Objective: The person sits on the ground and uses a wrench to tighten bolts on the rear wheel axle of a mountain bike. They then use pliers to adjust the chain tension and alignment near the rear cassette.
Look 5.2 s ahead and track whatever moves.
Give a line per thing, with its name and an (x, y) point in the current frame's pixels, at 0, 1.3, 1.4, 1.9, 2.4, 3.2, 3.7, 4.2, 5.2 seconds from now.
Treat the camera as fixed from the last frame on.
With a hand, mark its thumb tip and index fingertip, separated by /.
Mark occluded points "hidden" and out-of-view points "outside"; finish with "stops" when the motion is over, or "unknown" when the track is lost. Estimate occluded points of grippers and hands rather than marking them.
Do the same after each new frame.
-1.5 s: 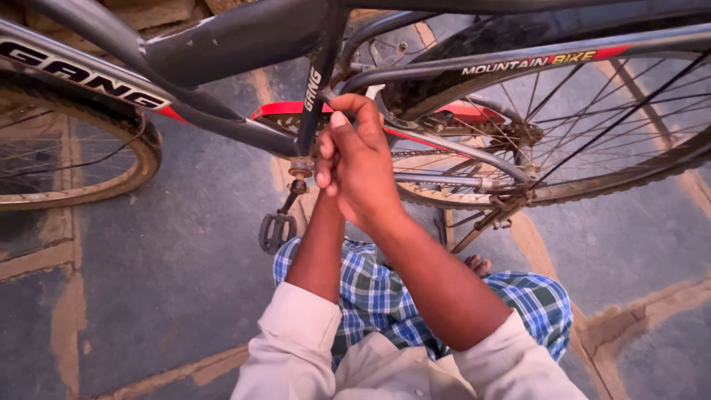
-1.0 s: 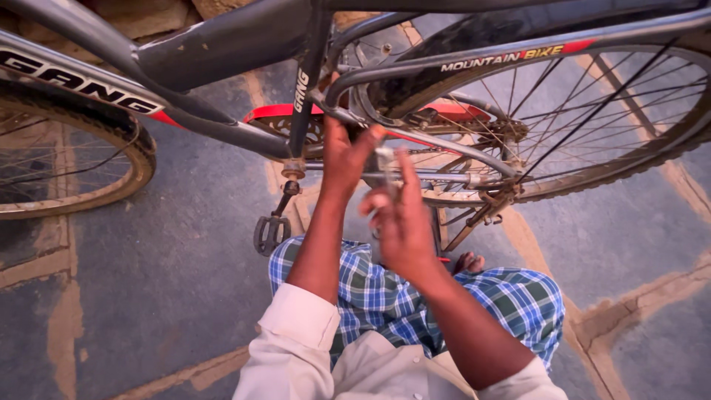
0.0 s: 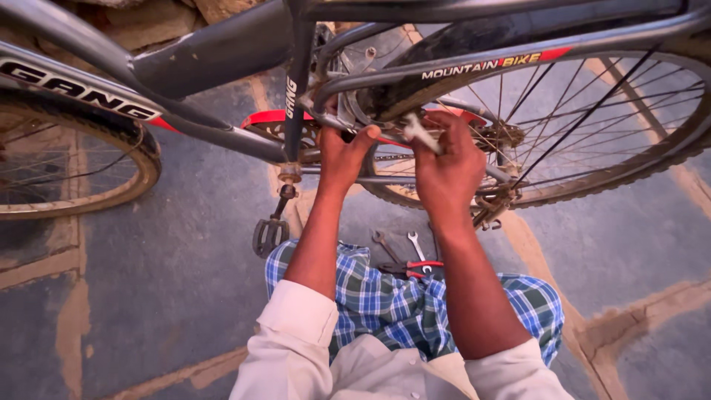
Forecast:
small silver open-ended wrench: (423, 134) (416, 182) (417, 184) (419, 186) (416, 186) (324, 143) (368, 130) (369, 129) (331, 172)
left hand: (378, 128)/(354, 93) (422, 189)/(421, 176) (423, 190)/(421, 177) (426, 193)/(421, 187) (427, 196)/(422, 189) (346, 121)/(338, 110) (395, 135)/(338, 71) (392, 135)/(352, 58) (340, 148)/(332, 134)
right hand: (410, 136)/(429, 120) (396, 151)/(392, 98) (397, 147)/(393, 98) (398, 143)/(396, 83) (394, 141)/(390, 102) (390, 135)/(389, 92) (449, 112)/(453, 95) (404, 150)/(436, 98) (383, 128)/(391, 89)

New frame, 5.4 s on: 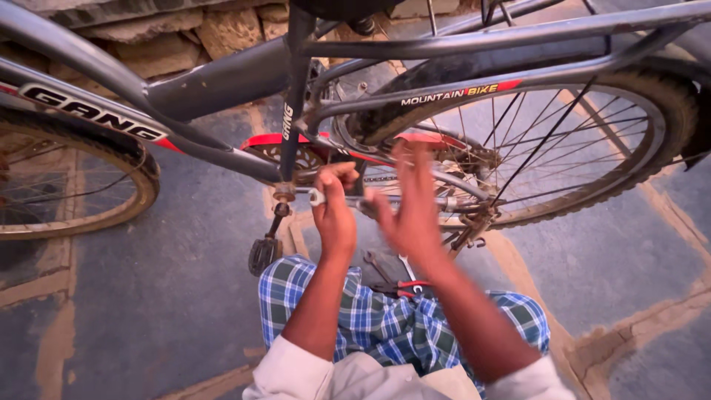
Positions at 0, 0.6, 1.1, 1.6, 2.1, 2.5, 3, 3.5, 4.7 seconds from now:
small silver open-ended wrench: (333, 199) (361, 138) (336, 144) (314, 135) (342, 141) (361, 129) (363, 129) (406, 156) (442, 194)
left hand: (326, 174)/(349, 168) (345, 151)/(341, 149) (344, 150)/(346, 147) (369, 150)/(354, 141) (375, 150)/(344, 137) (380, 150)/(330, 135) (380, 146)/(333, 133) (337, 144)/(332, 130) (275, 133)/(282, 119)
right hand: (377, 195)/(402, 152) (372, 161)/(372, 145) (330, 144)/(329, 135) (310, 131)/(299, 122) (333, 142)/(326, 138) (367, 143)/(361, 145) (378, 145)/(374, 133) (406, 176)/(416, 151) (430, 182)/(425, 169)

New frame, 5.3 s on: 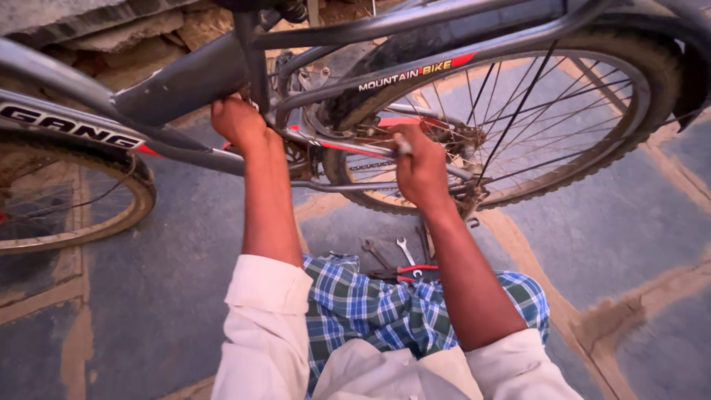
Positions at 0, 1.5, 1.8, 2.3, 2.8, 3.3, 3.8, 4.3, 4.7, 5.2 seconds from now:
small silver open-ended wrench: (402, 144) (376, 245) (374, 238) (369, 225) stops
left hand: (231, 88)/(237, 79) (353, 152)/(339, 137) (376, 143)/(336, 109) (373, 137)/(322, 107) (375, 139)/(318, 116) (376, 140)/(316, 120) (380, 141)/(317, 123) (382, 144)/(313, 124) (372, 135)/(312, 111) (371, 176)/(333, 161)
right hand: (400, 139)/(394, 131) (377, 251)/(379, 232) (412, 152)/(411, 135) (370, 123)/(374, 94) (364, 116)/(371, 104) (360, 119)/(369, 101) (372, 117)/(379, 98) (367, 127)/(374, 102) (369, 139)/(375, 99) (369, 156)/(369, 113)

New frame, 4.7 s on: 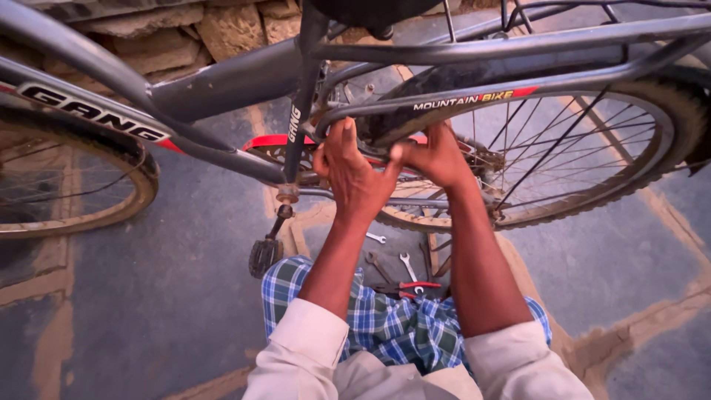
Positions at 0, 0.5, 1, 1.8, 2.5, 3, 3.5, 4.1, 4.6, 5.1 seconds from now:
left hand: (399, 149)/(349, 121) (389, 188)/(354, 171) (393, 196)/(367, 177) (394, 202)/(381, 187) (392, 203)/(383, 189) (393, 204)/(383, 189) (387, 207)/(383, 189) (392, 208)/(382, 189) stops
right hand: (395, 153)/(403, 112) (393, 169)/(397, 126) (392, 169)/(395, 118) (397, 163)/(400, 116) (395, 162)/(401, 113) (395, 156)/(403, 116) (391, 159)/(402, 110) (388, 154)/(407, 107) (388, 162)/(403, 103) (392, 149)/(414, 107)

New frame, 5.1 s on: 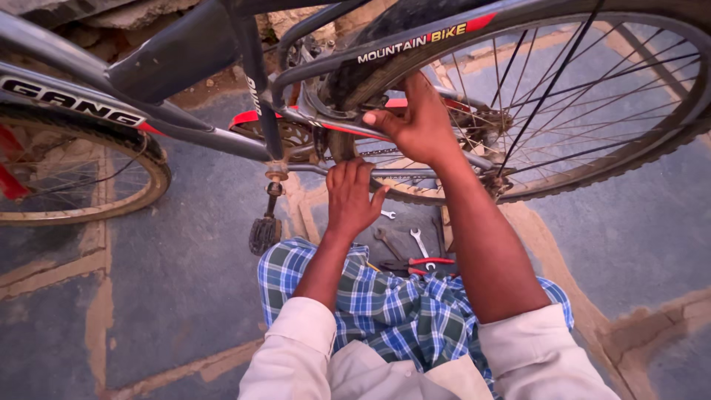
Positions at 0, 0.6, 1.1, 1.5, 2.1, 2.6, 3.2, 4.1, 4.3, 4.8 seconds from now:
left hand: (387, 188)/(373, 165) (386, 192)/(373, 166) (386, 193)/(373, 166) (387, 192)/(372, 164) (390, 190)/(375, 163) (300, 141)/(284, 123) (295, 107)/(293, 97) (315, 108)/(316, 88) (313, 110)/(309, 92) (314, 112)/(311, 96)
right hand: (367, 118)/(388, 69) (369, 118)/(390, 61) (368, 121)/(387, 64) (367, 121)/(386, 68) (367, 126)/(384, 68) (368, 123)/(388, 72) (366, 125)/(379, 73) stops

